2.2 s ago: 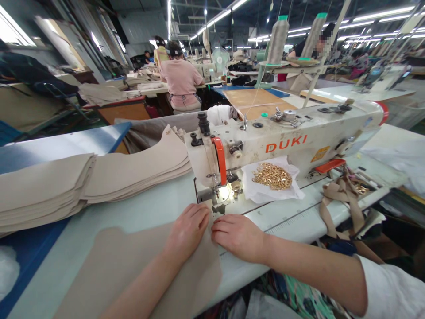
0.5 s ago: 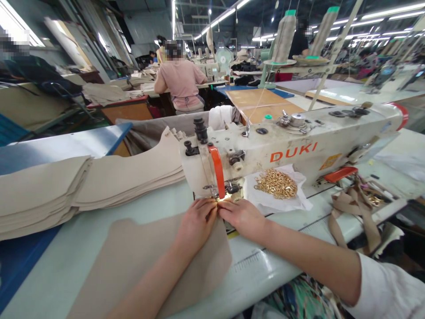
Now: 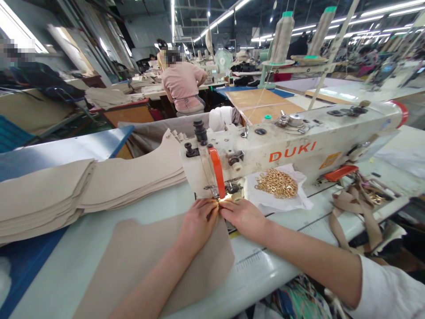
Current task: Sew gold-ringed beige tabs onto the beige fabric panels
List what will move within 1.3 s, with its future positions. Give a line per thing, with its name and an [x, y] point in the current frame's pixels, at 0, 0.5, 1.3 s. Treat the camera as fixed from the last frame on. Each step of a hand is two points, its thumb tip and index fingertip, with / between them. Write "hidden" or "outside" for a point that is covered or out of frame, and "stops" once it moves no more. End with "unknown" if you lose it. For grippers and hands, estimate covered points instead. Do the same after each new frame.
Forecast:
left hand: [218, 207]/[222, 207] [216, 216]/[220, 207] [216, 212]/[220, 204]

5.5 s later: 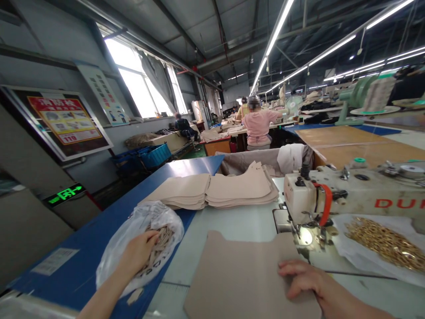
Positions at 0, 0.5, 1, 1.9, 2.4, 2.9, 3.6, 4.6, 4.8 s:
beige fabric panel: [249, 279] [253, 251] [263, 248] [261, 245] [260, 246] [260, 246] [259, 248] [248, 264] [248, 264]
right hand: [299, 295]/[290, 298] [308, 278]/[287, 263] [319, 262]/[310, 259] [349, 230]/[346, 234] unknown

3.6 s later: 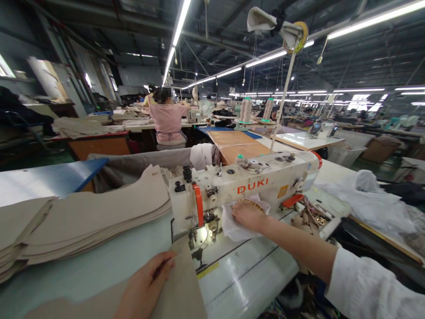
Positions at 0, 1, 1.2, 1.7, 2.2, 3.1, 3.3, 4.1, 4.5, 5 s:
beige fabric panel: [143, 296] outside stops
small beige tab: hidden [182, 262] [182, 267] [183, 265] [182, 269] [180, 272] [178, 275] [178, 279] [178, 275] [183, 273]
gold ring: hidden [194, 260] [188, 266] [187, 264] [186, 267] [184, 272] [181, 274] [182, 274] [182, 275] [185, 275]
left hand: [171, 262]/[176, 259] [174, 271]/[181, 269] [176, 273]/[184, 273] [177, 273]/[183, 276] [178, 276]/[184, 283] [181, 277]/[180, 266] [179, 269]/[180, 267] [180, 284]/[176, 285] [181, 278]/[173, 283] [183, 276]/[177, 275]
right hand: [238, 216]/[236, 219] [198, 259]/[201, 259] [188, 268]/[191, 266] [191, 266]/[185, 263] [190, 269]/[181, 272] [186, 273]/[185, 271] [180, 276]/[186, 272] [178, 291]/[183, 277] [190, 274]/[189, 282] [190, 272]/[190, 280]

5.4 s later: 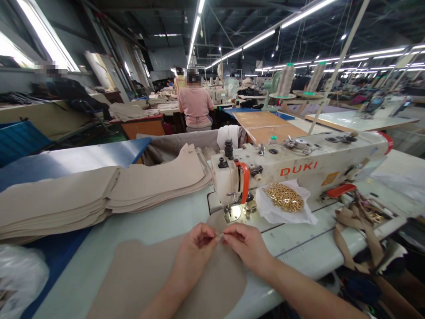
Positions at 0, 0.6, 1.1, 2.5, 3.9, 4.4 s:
beige fabric panel: [171, 278] [172, 280] [169, 297] [169, 293] stops
small beige tab: [220, 237] [229, 234] [228, 231] hidden hidden hidden
left hand: [219, 239]/[212, 241] [213, 236]/[216, 224] [214, 247]/[217, 232] [225, 232]/[228, 240] [227, 232]/[230, 237] [227, 232]/[231, 233]
right hand: [225, 239]/[222, 241] [235, 236]/[233, 240] [228, 235]/[228, 239] [232, 252]/[234, 250] [231, 246]/[229, 244] [231, 244]/[230, 242]

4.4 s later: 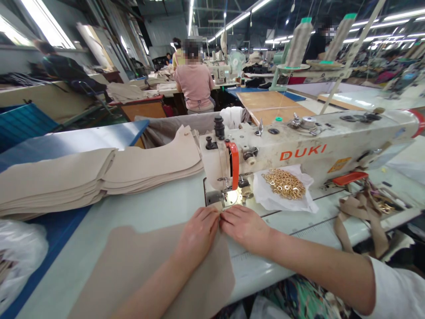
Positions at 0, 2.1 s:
beige fabric panel: [161, 269] [175, 231]
left hand: [219, 217]/[224, 218] [221, 209]/[227, 201]
right hand: [223, 228]/[223, 226] [226, 214]/[228, 215]

